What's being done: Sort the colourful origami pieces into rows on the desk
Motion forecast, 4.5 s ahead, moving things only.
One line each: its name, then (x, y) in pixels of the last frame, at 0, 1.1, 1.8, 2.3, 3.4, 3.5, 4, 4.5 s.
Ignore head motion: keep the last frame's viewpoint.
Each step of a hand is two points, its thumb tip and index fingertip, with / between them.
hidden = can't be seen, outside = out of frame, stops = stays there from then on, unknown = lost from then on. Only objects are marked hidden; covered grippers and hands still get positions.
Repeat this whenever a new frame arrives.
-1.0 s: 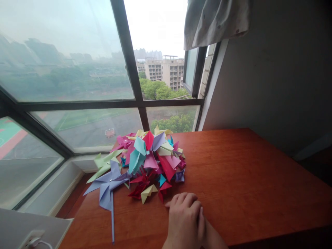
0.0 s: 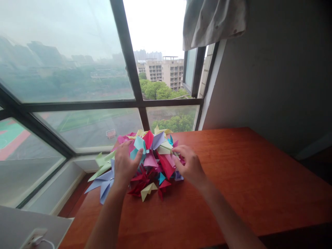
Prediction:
lavender paper airplane: (158, 140) (158, 140) (158, 135) (195, 131) (191, 137) stops
left hand: (141, 149)/(135, 141) (148, 152)/(150, 146) (153, 150)/(155, 149) (155, 152)/(157, 150) (153, 150)/(154, 150) (153, 149)/(154, 150) (151, 148)/(153, 148) (150, 147)/(153, 147)
right hand: (175, 157)/(171, 153) (177, 144)/(174, 144) (165, 142)/(165, 143) (201, 136)/(205, 130) (198, 142)/(199, 142) (197, 142)/(197, 142) (197, 142)/(198, 142) (198, 139)/(200, 140)

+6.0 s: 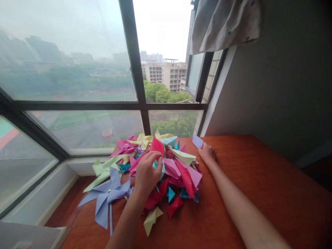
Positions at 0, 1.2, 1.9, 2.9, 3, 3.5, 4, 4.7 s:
light green paper airplane: (184, 157) (185, 154) (184, 160) (182, 158) (181, 158) (211, 137) (208, 144) (208, 143)
left hand: (161, 158)/(164, 158) (167, 163)/(170, 162) (166, 161)/(165, 152) (166, 163)/(170, 162) (164, 162)/(168, 161) (155, 156)/(157, 154) (150, 156)/(154, 153) (150, 156)/(154, 154)
right hand: (200, 147)/(202, 147) (196, 154)/(191, 154) (195, 156)/(191, 158) (192, 159)/(187, 159) (193, 158)/(188, 158) (219, 145)/(218, 144) (214, 148)/(214, 148) (212, 149)/(213, 151)

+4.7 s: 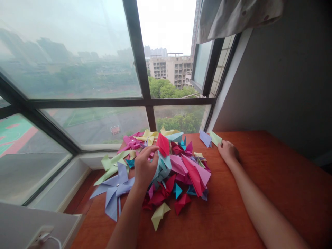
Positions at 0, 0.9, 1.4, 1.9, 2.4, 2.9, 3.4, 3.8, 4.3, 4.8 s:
red paper airplane: (163, 145) (163, 145) (163, 145) (164, 141) (191, 137) (187, 152) (194, 161) (193, 156) (186, 150) (186, 152)
left hand: (156, 152)/(160, 150) (165, 156)/(165, 154) (164, 154)/(164, 153) (165, 152)/(164, 146) (185, 172)/(185, 148) (171, 155)/(170, 147) (176, 163)/(180, 160) (172, 160)/(174, 157) (168, 156)/(168, 153) (169, 156)/(168, 152)
right hand: (219, 144)/(220, 147) (208, 143)/(208, 137) (205, 145)/(203, 140) (205, 145)/(203, 139) (194, 153)/(193, 139) (194, 153)/(189, 153) (196, 159)/(192, 161) (200, 150)/(199, 155) (211, 144)/(204, 141) (199, 152)/(196, 151)

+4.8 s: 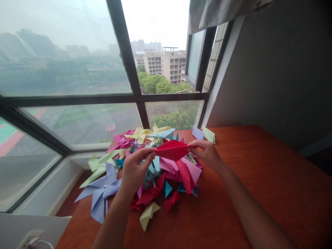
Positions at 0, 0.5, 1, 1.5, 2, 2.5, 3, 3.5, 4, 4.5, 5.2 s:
red paper airplane: (172, 150) (173, 149) (224, 125) (221, 135) stops
light blue paper airplane: (154, 164) (154, 164) (154, 164) (154, 164) (154, 164) (154, 164) (152, 156) (161, 141) (168, 147) (171, 149) (173, 150)
left hand: (156, 154)/(156, 151) (156, 155)/(156, 151) (155, 153)/(155, 151) (154, 152)/(153, 149) (152, 152)/(151, 149) (139, 151)/(138, 150) (153, 157)/(153, 159) (158, 155)/(157, 145) (166, 164)/(169, 153) (155, 154)/(154, 146) (163, 160)/(167, 158)
right hand: (188, 149)/(186, 148) (191, 151)/(189, 148) (232, 132)/(232, 131) (227, 142)/(227, 143) (225, 142)/(225, 142) (228, 139)/(227, 138) (221, 136)/(218, 134) (185, 154)/(182, 143) (185, 152)/(180, 151) (189, 146)/(188, 144) (179, 161)/(174, 155)

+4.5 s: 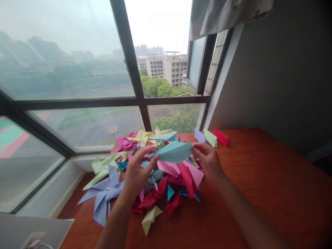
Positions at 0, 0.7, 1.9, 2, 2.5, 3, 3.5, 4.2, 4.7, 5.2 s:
light blue paper airplane: (174, 152) (176, 153) (172, 153) (172, 153) (184, 142) (239, 136) (232, 136) stops
left hand: (158, 157)/(157, 149) (165, 162)/(170, 160) (156, 158)/(157, 156) (156, 159)/(157, 156) (157, 158)/(157, 154) (159, 159)/(161, 157) (159, 159)/(161, 157) (154, 156)/(156, 154) (158, 160)/(160, 158) (157, 159)/(159, 158)
right hand: (192, 149)/(190, 147) (182, 164)/(177, 158) (188, 155)/(185, 153) (188, 154)/(185, 154) (199, 144)/(199, 144) (245, 144)/(244, 146) (239, 143)/(240, 145) (240, 141)/(240, 139) (199, 149)/(196, 149) (173, 166)/(172, 167)

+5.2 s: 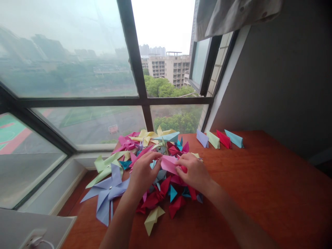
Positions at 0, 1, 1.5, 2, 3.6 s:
pink paper airplane: (170, 164) (179, 159) (182, 159) (176, 153) (255, 130)
left hand: (161, 159)/(163, 158) (165, 161)/(166, 158) (170, 164)/(175, 163) (157, 158)/(161, 155) (163, 159)/(164, 158)
right hand: (177, 166)/(175, 167) (193, 160)/(190, 159) (191, 165)/(184, 166) (204, 154)/(200, 156) (257, 142)/(258, 145)

